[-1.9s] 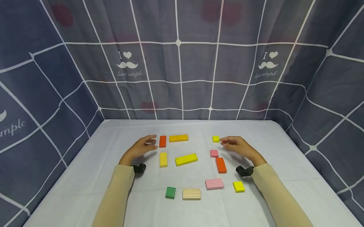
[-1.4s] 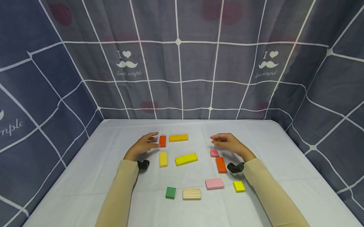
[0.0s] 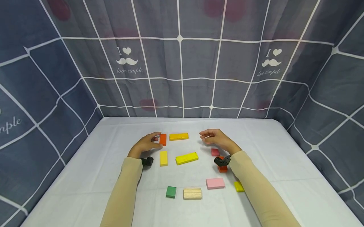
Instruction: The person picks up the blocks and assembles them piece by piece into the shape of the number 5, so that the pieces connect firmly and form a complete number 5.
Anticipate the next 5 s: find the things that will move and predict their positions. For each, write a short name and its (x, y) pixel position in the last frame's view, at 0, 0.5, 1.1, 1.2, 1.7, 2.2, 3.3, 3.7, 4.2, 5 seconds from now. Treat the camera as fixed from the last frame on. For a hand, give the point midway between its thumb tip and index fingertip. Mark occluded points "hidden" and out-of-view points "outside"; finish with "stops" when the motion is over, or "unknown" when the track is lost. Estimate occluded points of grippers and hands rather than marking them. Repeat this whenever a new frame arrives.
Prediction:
long orange block: (179, 136) (179, 136) (179, 136) (179, 136) (179, 136) (179, 136) (188, 137) (192, 137) stops
right hand: (201, 138) (196, 134) (190, 135) (189, 135) (186, 136) (185, 137) (195, 138) (198, 138) stops

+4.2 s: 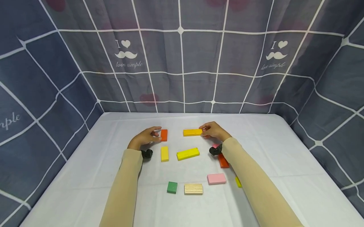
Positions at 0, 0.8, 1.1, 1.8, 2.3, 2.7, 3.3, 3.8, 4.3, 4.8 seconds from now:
red-orange rectangular block: (164, 135) (168, 136) (171, 136) (177, 136) (179, 136) stops
left hand: (159, 135) (164, 137) (167, 137) (173, 136) (176, 136) stops
right hand: (199, 133) (199, 133) (199, 133) (199, 134) (199, 133) (199, 134) (200, 130) (213, 125) (220, 132) (220, 133)

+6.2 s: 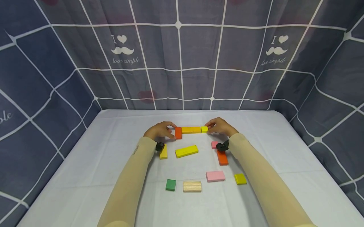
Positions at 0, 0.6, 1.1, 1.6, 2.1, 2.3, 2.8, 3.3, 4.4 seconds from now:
pale yellow rectangular block: (164, 153) (164, 153) (164, 153) (164, 153) (164, 153) (164, 153) (164, 153) (164, 151) (171, 151)
left hand: (174, 134) (174, 135) (174, 132) (166, 130) (163, 134) (161, 138) (159, 145) (158, 153) (166, 152)
right hand: (206, 130) (205, 130) (205, 129) (201, 130) (198, 137) (197, 140) (194, 146) (194, 151) (197, 150)

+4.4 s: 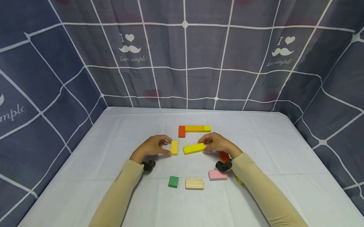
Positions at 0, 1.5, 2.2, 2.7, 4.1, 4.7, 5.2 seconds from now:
pale yellow rectangular block: (175, 148) (181, 143) stops
left hand: (169, 149) (176, 144) (177, 144) (177, 144) (177, 144) (174, 145) (172, 157)
right hand: (200, 149) (205, 147) (204, 146) (202, 145) (201, 144) (203, 140) (213, 138)

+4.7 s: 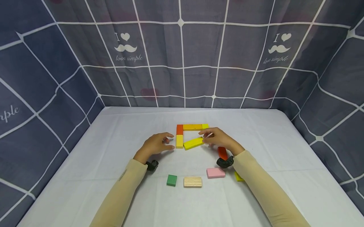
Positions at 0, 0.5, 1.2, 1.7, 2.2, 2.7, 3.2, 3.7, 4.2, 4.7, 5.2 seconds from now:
small pink square block: hidden hidden (222, 140) (222, 140) (221, 140) (219, 140) (215, 140) (212, 141) (210, 142) stops
left hand: (172, 144) (170, 156) (171, 175) (169, 182) (167, 183) stops
right hand: (200, 139) (211, 136) (224, 138) (224, 140) (223, 141) (221, 141) (216, 141) (213, 142) (212, 143) stops

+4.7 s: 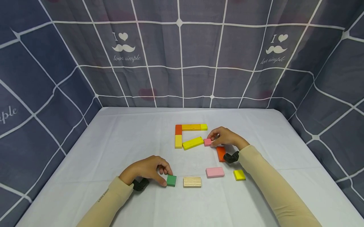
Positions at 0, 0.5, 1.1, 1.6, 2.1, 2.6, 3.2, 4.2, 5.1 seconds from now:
red-orange rectangular block: (221, 154) (221, 154) (221, 154) (221, 154) (221, 154) (221, 154) (222, 154) (217, 155) (210, 154)
right hand: (209, 144) (209, 144) (210, 141) (216, 139) (222, 143) (226, 147) (224, 154) (220, 156) (213, 156)

